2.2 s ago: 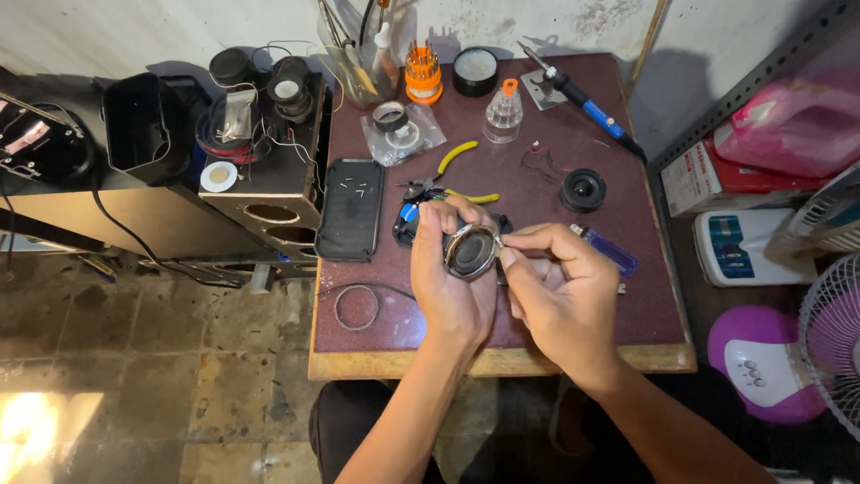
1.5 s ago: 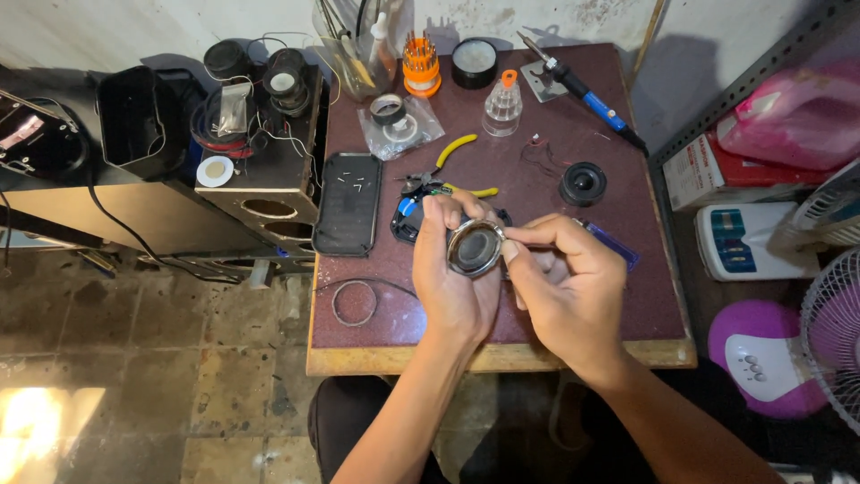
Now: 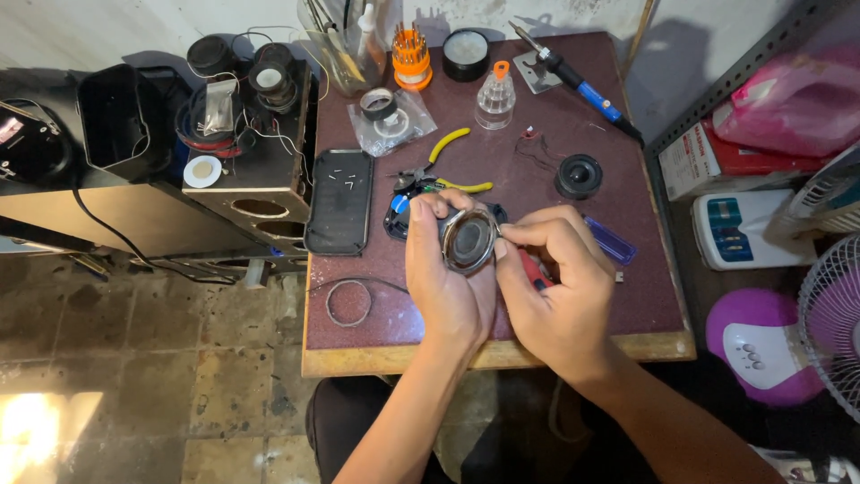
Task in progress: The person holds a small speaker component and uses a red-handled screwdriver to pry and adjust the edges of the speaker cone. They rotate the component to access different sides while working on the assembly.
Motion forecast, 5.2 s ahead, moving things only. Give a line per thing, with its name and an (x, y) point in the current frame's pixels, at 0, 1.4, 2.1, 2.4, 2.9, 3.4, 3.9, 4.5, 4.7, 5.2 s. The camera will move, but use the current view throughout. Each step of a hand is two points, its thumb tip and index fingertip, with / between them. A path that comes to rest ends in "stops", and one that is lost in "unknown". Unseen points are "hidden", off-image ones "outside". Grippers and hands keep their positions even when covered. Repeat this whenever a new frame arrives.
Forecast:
small round metal-framed speaker driver: (469, 239) (491, 251) (499, 259) (500, 262) (483, 249) (475, 248) (481, 248) (485, 252) (493, 257) (506, 257)
red-handled screwdriver: (528, 263) (549, 262) (553, 259) (554, 258) (532, 225) (541, 267) (542, 266) (553, 254) (558, 249) (564, 243)
left hand: (414, 206)/(440, 219) (464, 195)/(479, 220) (494, 200)/(506, 229) (498, 202)/(504, 235) (458, 194)/(476, 217) (434, 197)/(460, 219) (447, 200)/(466, 225) (453, 194)/(481, 210) (461, 198)/(492, 210) (482, 200)/(508, 211)
right hand: (506, 235)/(502, 236) (519, 227)/(515, 228) (522, 236)/(523, 237) (525, 241)/(521, 241) (538, 226)/(533, 227) (518, 247)/(511, 244) (519, 241)/(509, 240) (528, 236)/(515, 218) (516, 241)/(519, 212) (530, 231)/(532, 226)

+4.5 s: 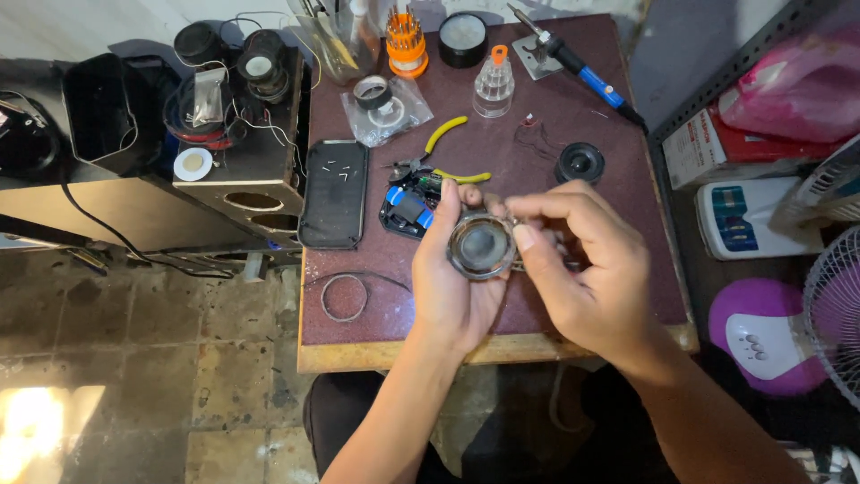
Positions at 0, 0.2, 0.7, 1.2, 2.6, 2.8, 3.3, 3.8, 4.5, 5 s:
small round metal-framed speaker driver: (481, 245) (490, 250) (503, 250) (544, 219) (541, 220) (539, 219) (480, 231) (470, 237) (482, 239) (483, 241)
red-handled screwdriver: (551, 247) (556, 242) (563, 235) (605, 193) (620, 234) (617, 238) (563, 247) (534, 239) (549, 265) (542, 255)
left hand: (448, 185)/(476, 202) (457, 189)/(489, 201) (478, 191)/(506, 202) (518, 236)/(538, 177) (505, 219)/(551, 173) (507, 216)/(551, 175) (432, 197)/(499, 203) (412, 214)/(465, 203) (426, 228)/(470, 208) (432, 228)/(478, 214)
right hand: (525, 228)/(512, 210) (512, 233)/(516, 203) (527, 223)/(529, 218) (575, 185)/(569, 189) (597, 203)/(601, 220) (590, 204)/(607, 225) (529, 235)/(528, 248) (542, 245)/(516, 224) (526, 241)/(507, 221) (524, 237)/(513, 222)

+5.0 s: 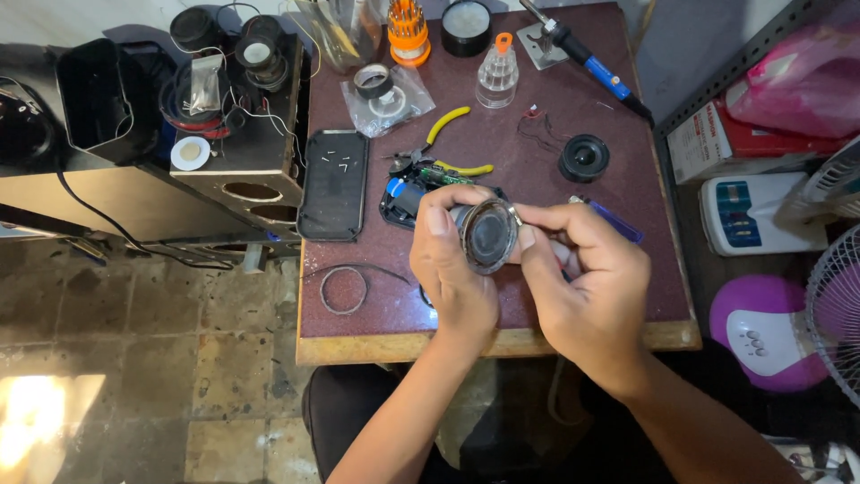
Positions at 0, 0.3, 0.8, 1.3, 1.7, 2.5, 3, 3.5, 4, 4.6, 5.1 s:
small round metal-framed speaker driver: (486, 234) (491, 228) (500, 230) (512, 230) (513, 227) (499, 239) (491, 232) (498, 234) (508, 238) stops
red-handled screwdriver: (547, 249) (526, 219) (580, 231) (569, 227) (563, 220) (579, 216) (583, 203) (590, 224) (561, 225) (542, 223) (541, 224)
left hand: (435, 220)/(482, 206) (436, 211)/(485, 199) (453, 205)/(496, 196) (502, 208)/(519, 195) (517, 205)/(519, 195) (475, 176)/(519, 227) (449, 164)/(520, 208) (456, 167)/(512, 207) (495, 176)/(505, 217) (497, 176)/(495, 225) (497, 177)/(493, 228)
right hand: (528, 231)/(517, 215) (530, 221)/(519, 216) (533, 209)/(533, 193) (548, 209)/(551, 211) (547, 211)/(551, 208) (547, 234)/(556, 247) (560, 222)/(568, 248) (539, 215)/(533, 197) (534, 211)/(537, 205) (530, 210)/(529, 216) (532, 209)/(527, 221)

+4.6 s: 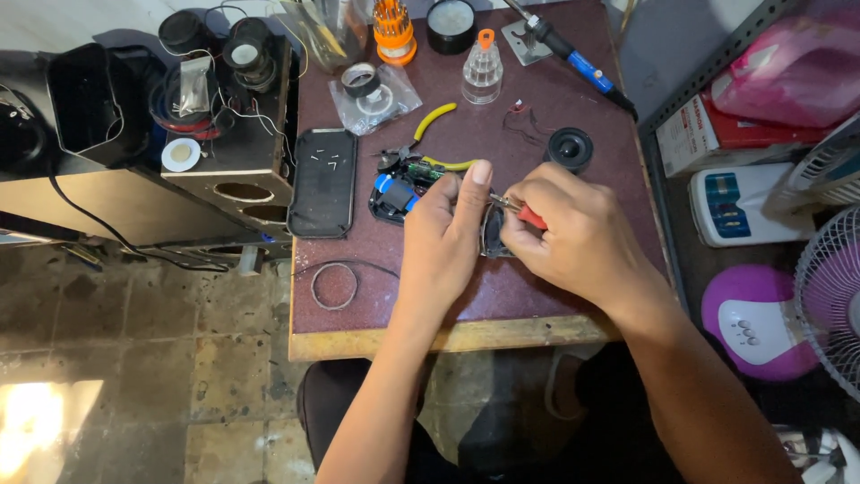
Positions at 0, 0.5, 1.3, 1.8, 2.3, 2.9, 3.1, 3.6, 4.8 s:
red-handled screwdriver: (525, 214) (524, 214) (548, 202) (544, 206) (544, 205) (538, 204) stops
left hand: (480, 169)/(481, 218) (480, 169)/(479, 221) (463, 164)/(488, 219) (455, 163)/(489, 220) (471, 168)/(490, 219) (476, 168)/(477, 219) (460, 162)/(486, 219) (447, 160)/(479, 210) (470, 171)/(484, 205)
right hand: (514, 201)/(513, 207) (516, 200)/(510, 211) (516, 210)/(526, 222) (505, 217)/(505, 213) (511, 213)/(512, 220) (509, 193)/(513, 206) (515, 200)/(512, 210) (507, 192)/(508, 198) (517, 185)/(515, 198)

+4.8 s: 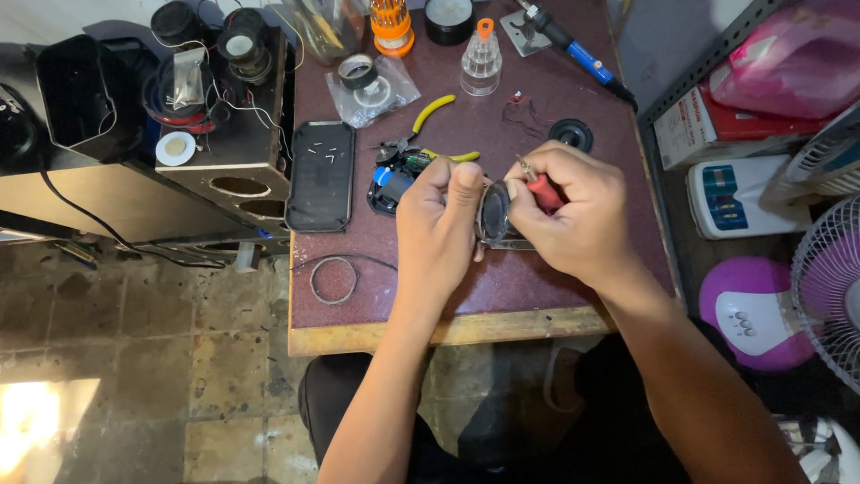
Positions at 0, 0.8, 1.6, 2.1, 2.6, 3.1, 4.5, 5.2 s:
small round metal-framed speaker driver: (492, 211) (475, 206) (482, 206) (485, 218) (487, 227) (487, 219) (489, 229) (483, 226)
red-handled screwdriver: (540, 188) (572, 173) (555, 217) (553, 224) (534, 214) (537, 214) (508, 203) (505, 199)
left hand: (471, 161)/(485, 197) (409, 142)/(486, 189) (428, 157)/(485, 179) (429, 166)/(487, 202) (455, 167)/(484, 217) (443, 160)/(491, 201) (468, 166)/(482, 218) (459, 157)/(490, 221)
right hand: (518, 176)/(516, 189) (537, 168)/(538, 174) (519, 193)/(499, 170) (513, 199)/(501, 197) (514, 198)/(518, 215) (519, 196)/(506, 198) (516, 200)/(511, 211) (523, 199)/(501, 201)

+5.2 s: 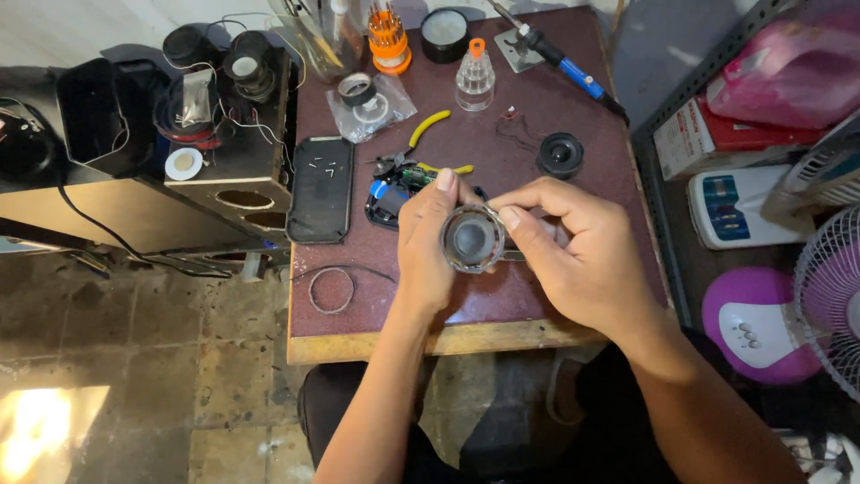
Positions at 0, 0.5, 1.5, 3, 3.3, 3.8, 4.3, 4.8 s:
small round metal-framed speaker driver: (472, 238) (478, 242) (479, 245) (489, 223) (492, 217) (488, 218) (486, 227) (481, 227)
red-handled screwdriver: (493, 212) (490, 213) (544, 212) (542, 206) (529, 202) (532, 205) (544, 207) (551, 198)
left hand: (447, 173)/(479, 233) (462, 182)/(469, 229) (472, 180)/(487, 235) (469, 173)/(497, 210) (471, 168)/(495, 210) (474, 167)/(493, 217) (482, 175)/(492, 231) (481, 180)/(489, 231)
right hand: (510, 212)/(490, 214) (504, 214)/(498, 223) (509, 214)/(506, 230) (527, 198)/(525, 200) (519, 195)/(519, 197) (515, 201)/(526, 214) (515, 212)/(529, 224) (518, 199)/(530, 211)

